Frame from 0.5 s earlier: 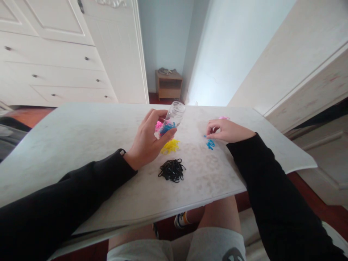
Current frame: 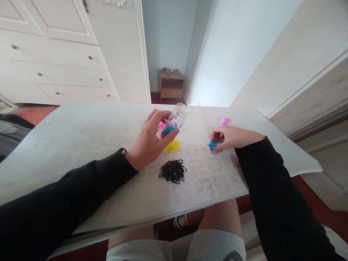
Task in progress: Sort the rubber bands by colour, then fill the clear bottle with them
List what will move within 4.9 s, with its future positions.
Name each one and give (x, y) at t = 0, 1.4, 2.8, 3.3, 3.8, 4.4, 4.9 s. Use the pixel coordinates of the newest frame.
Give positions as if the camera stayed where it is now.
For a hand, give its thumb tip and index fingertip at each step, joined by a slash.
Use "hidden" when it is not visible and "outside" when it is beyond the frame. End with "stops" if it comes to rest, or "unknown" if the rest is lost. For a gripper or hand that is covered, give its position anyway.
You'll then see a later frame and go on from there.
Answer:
clear plastic bottle: (175, 122) (159, 112) (145, 103) (149, 104) (152, 108) (153, 113) (156, 117)
blue rubber bands: (213, 145) (172, 105) (147, 109) (144, 109) (145, 112) (144, 113) (147, 117)
pink rubber bands: (161, 126) (161, 126) (161, 126) (161, 126) (159, 124) (167, 114) (168, 111)
left hand: (175, 130)/(174, 119) (160, 119)/(162, 108) (146, 103)/(141, 101) (151, 111)/(145, 101) (154, 115)/(150, 105) (154, 118)/(154, 108) (156, 122)/(158, 112)
right hand: (212, 152)/(213, 143) (174, 109)/(173, 111) (175, 117)/(175, 118) (166, 125)/(167, 121) (169, 122)/(168, 122) (170, 114)/(172, 115) (169, 112)/(175, 113)

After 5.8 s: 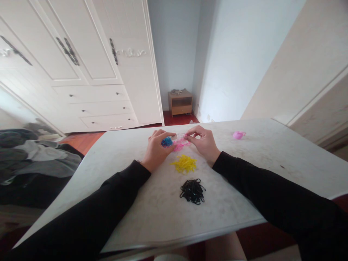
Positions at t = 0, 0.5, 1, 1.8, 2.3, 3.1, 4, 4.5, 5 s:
clear plastic bottle: (173, 139) (173, 139) (172, 139) (170, 132) (163, 130) (163, 130) (169, 139) stops
blue rubber bands: (167, 141) (167, 141) (166, 141) (166, 137) (166, 135) (157, 134) (163, 141) stops
pink rubber bands: (183, 138) (181, 138) (181, 139) (173, 131) (161, 128) (163, 131) (170, 139) stops
left hand: (176, 143)/(176, 136) (175, 143)/(175, 136) (174, 143)/(174, 135) (172, 137)/(171, 130) (164, 129)/(163, 127) (165, 133)/(164, 125) (170, 143)/(175, 134) stops
right hand: (183, 136)/(185, 136) (183, 137)/(182, 138) (185, 139)/(182, 138) (191, 133)/(187, 133) (178, 150)/(181, 139) (182, 137)/(180, 136) (179, 136)/(181, 138) (181, 136)/(180, 138) (183, 137)/(182, 138)

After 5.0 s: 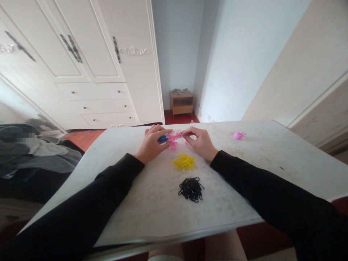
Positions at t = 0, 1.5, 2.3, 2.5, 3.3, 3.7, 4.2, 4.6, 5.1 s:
clear plastic bottle: (169, 137) (160, 126) (169, 137) (170, 138) (170, 136) (163, 130) (156, 126) (156, 126) (162, 131)
blue rubber bands: (163, 138) (164, 132) (162, 139) (163, 140) (163, 139) (166, 135) (161, 130) (160, 130) (155, 134)
pink rubber bands: (171, 137) (159, 124) (171, 137) (172, 138) (172, 135) (160, 126) (152, 123) (151, 122) (161, 132)
left hand: (170, 140)/(173, 132) (163, 129)/(157, 123) (172, 141)/(173, 132) (172, 142)/(175, 134) (172, 139)/(171, 131) (164, 130)/(152, 116) (157, 125)/(148, 120) (157, 125)/(148, 117) (161, 135)/(162, 128)
right hand: (183, 135)/(182, 137) (189, 142)/(185, 140) (184, 134)/(186, 135) (182, 135)/(186, 134) (190, 130)/(188, 132) (181, 144)/(179, 141) (171, 150)/(169, 140) (171, 144)/(171, 145) (176, 131)/(178, 134)

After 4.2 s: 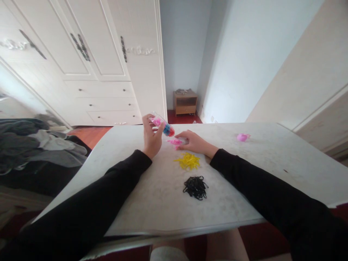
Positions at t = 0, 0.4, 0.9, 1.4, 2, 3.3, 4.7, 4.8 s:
clear plastic bottle: (163, 125) (162, 125) (168, 130) (171, 135) (171, 135) (172, 135) (161, 126) (157, 125)
blue rubber bands: (167, 129) (166, 129) (161, 133) (164, 136) (165, 136) (165, 137) (164, 132) (160, 132)
pink rubber bands: (158, 122) (158, 121) (167, 131) (172, 135) (172, 135) (173, 136) (161, 124) (156, 123)
left hand: (163, 124)/(155, 119) (163, 124)/(155, 116) (167, 134)/(168, 127) (171, 139)/(174, 132) (172, 139)/(175, 132) (175, 139)/(176, 132) (163, 125)/(158, 118) (159, 123)/(154, 117)
right hand: (176, 149)/(174, 139) (175, 143)/(175, 144) (181, 130)/(183, 133) (179, 133)/(182, 134) (179, 132)/(180, 134) (185, 130)/(180, 136) (183, 141)/(180, 142) (182, 143)/(180, 144)

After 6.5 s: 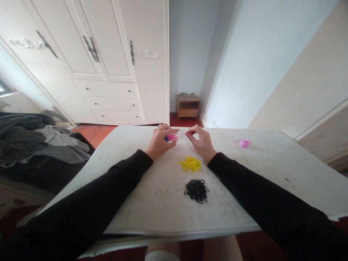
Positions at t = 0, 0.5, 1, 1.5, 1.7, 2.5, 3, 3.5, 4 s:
pink rubber bands: (171, 137) (173, 138) (174, 140) (175, 141) (175, 139) (175, 143) stops
left hand: (175, 139)/(179, 131) (177, 141)/(181, 132) (179, 142)/(183, 133) (180, 143)/(183, 133) (180, 142)/(183, 132) (182, 145)/(186, 137) stops
right hand: (186, 133)/(188, 135) (185, 134)/(187, 136) (182, 140)/(178, 142) (184, 139)/(179, 142) (187, 136)/(182, 140) (181, 144)/(176, 145) (185, 140)/(178, 143) (188, 136)/(184, 143) (183, 140)/(180, 145)

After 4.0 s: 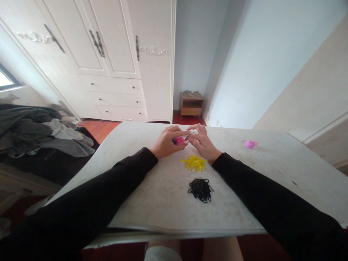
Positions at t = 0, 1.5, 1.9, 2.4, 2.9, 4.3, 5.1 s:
clear plastic bottle: (181, 140) (181, 140) (181, 140) (181, 138) (182, 131) (184, 140) (185, 142)
bunch of yellow rubber bands: (195, 162) (195, 162) (195, 162) (195, 162) (195, 162) (202, 140) (199, 141)
left hand: (186, 142)/(190, 133) (186, 142)/(191, 133) (187, 143)/(191, 134) (187, 141)/(189, 130) (183, 136)/(183, 126) (186, 144)/(191, 136) (187, 146)/(193, 138)
right hand: (188, 138)/(184, 143) (194, 135)/(187, 140) (189, 139)/(184, 143) (195, 134)/(191, 137) (199, 162)/(196, 153) (200, 143)/(201, 141) (197, 144)/(201, 141)

